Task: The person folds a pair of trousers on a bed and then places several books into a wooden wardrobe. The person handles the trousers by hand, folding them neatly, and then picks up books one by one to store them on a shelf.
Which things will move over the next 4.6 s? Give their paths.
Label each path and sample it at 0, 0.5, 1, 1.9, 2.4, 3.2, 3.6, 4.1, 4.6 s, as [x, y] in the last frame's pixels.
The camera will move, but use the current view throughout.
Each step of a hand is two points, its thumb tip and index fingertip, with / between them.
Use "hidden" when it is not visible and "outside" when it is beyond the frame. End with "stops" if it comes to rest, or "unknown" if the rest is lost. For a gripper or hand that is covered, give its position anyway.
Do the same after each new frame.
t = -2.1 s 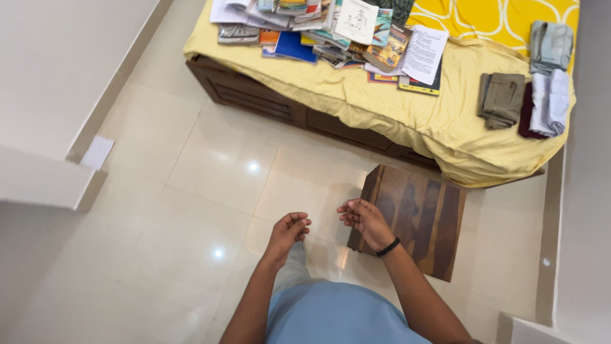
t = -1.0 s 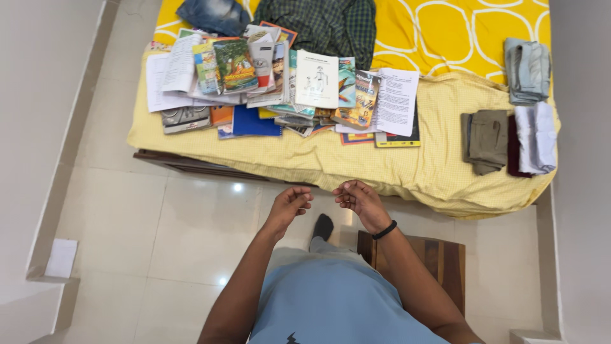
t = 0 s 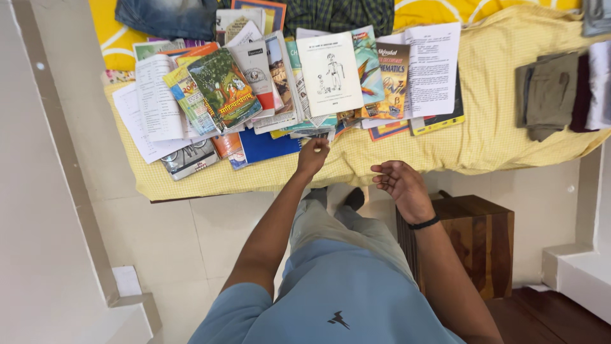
white booklet with line drawing: [329, 74] [331, 73] [331, 81] [341, 77] [343, 71] [372, 107] [403, 161] [449, 196] outside
left hand: [328, 148]/[327, 143] [329, 131]/[324, 110] [336, 127]/[326, 119] [343, 120]/[329, 116] [347, 114]/[340, 109] [329, 138]/[331, 127] [367, 165]/[367, 145] [450, 215]/[446, 202] outside/[489, 323]
right hand: [400, 164]/[384, 164] [405, 147]/[378, 145] [408, 141]/[382, 143] [420, 160]/[394, 161] [426, 164]/[400, 164] [424, 159]/[416, 155] [405, 177]/[406, 168] [454, 220]/[442, 206] outside/[480, 325]

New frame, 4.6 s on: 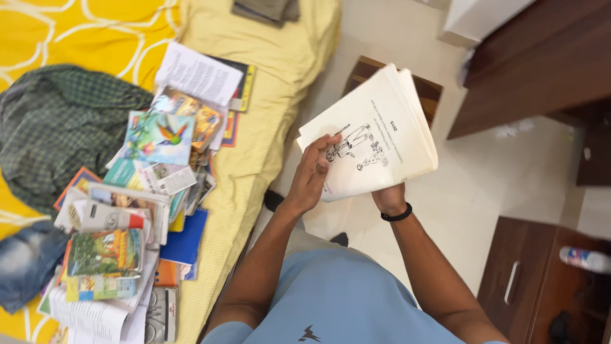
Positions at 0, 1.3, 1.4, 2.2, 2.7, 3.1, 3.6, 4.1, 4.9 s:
white booklet with line drawing: [368, 137] [533, 241] [571, 229] outside outside outside outside outside outside
left hand: [325, 161]/[336, 139] [546, 242]/[533, 231] [578, 234]/[571, 222] outside outside outside outside outside outside
right hand: [395, 159]/[378, 141] [531, 237]/[524, 230] [559, 232]/[556, 223] outside outside outside outside outside outside

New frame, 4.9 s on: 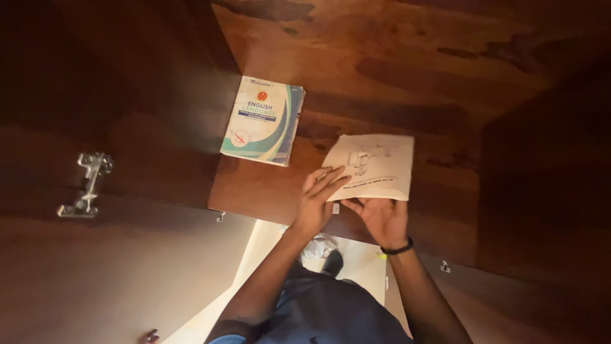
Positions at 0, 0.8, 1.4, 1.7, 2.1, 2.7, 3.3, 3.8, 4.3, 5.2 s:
white booklet with line drawing: [370, 168] [327, 153] [327, 136] [325, 133] [326, 133] [326, 134] [326, 134] hidden hidden hidden
left hand: [330, 198]/[347, 178] [300, 190]/[303, 178] [301, 179]/[303, 172] [303, 186]/[304, 174] [302, 194]/[303, 177] [304, 235]/[301, 219] [278, 321]/[275, 311] outside outside outside
right hand: [398, 186]/[364, 173] [351, 183]/[355, 181] [352, 162]/[363, 154] [335, 164]/[349, 150] [331, 175]/[344, 157] [341, 205]/[346, 183] [308, 248]/[307, 225] outside outside outside

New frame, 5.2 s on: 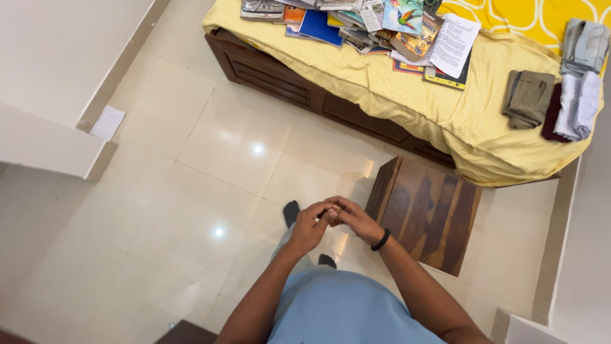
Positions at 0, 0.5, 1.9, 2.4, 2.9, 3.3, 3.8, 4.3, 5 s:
hummingbird cover notebook: [404, 13] [404, 13] [404, 13] [404, 13] [404, 13] [403, 11] [415, 6] [449, 80] [385, 160]
left hand: [334, 212]/[337, 206] [319, 141]/[324, 137] [394, 58]/[395, 62] [388, 62]/[388, 65] [390, 42]/[387, 43] [385, 37]/[380, 40] [401, 23]/[396, 21] [410, 83]/[419, 88] [381, 138]/[399, 148]
right hand: [330, 210]/[322, 205] [318, 140]/[306, 141] [428, 56]/[423, 59] [451, 43]/[446, 47] [453, 21]/[447, 25] [446, 23]/[439, 27] [441, 35]/[434, 40] [434, 100]/[436, 108] [359, 173]/[366, 181]

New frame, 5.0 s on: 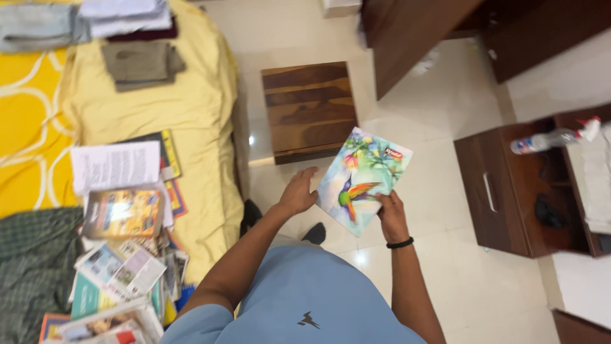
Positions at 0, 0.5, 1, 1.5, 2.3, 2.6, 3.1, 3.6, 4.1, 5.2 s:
hummingbird cover notebook: [364, 180] [401, 221] [542, 177] [574, 91] outside outside outside outside outside outside
left hand: [316, 191]/[318, 170] [420, 210]/[411, 201] [528, 172]/[533, 162] [549, 109]/[540, 111] outside [608, 53]/[593, 56] outside outside outside outside
right hand: [377, 195]/[373, 184] [407, 215]/[402, 213] [538, 206]/[525, 182] [584, 141]/[557, 128] outside outside outside outside outside outside

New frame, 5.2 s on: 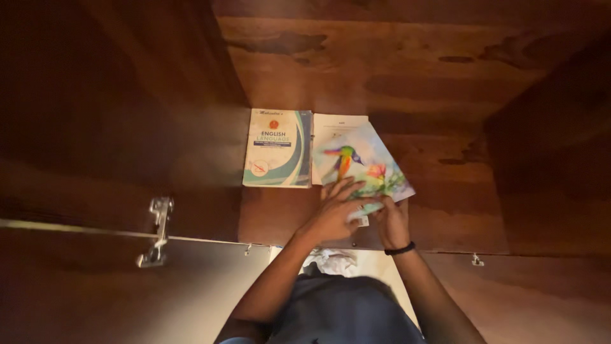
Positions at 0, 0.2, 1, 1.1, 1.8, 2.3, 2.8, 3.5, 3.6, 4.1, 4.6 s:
hummingbird cover notebook: [363, 170] [347, 166] [340, 147] [341, 146] [341, 149] [341, 149] [341, 149] hidden hidden hidden hidden
left hand: [354, 223]/[371, 199] [330, 210]/[340, 195] [328, 186]/[330, 176] [329, 188]/[330, 175] [335, 218]/[333, 204] [337, 259]/[328, 242] outside/[295, 335] outside outside outside outside
right hand: [383, 196]/[389, 180] [371, 200]/[370, 196] [358, 187]/[367, 171] [358, 187]/[367, 171] [363, 196]/[369, 175] [369, 210]/[374, 190] [360, 217]/[362, 205] outside outside outside outside

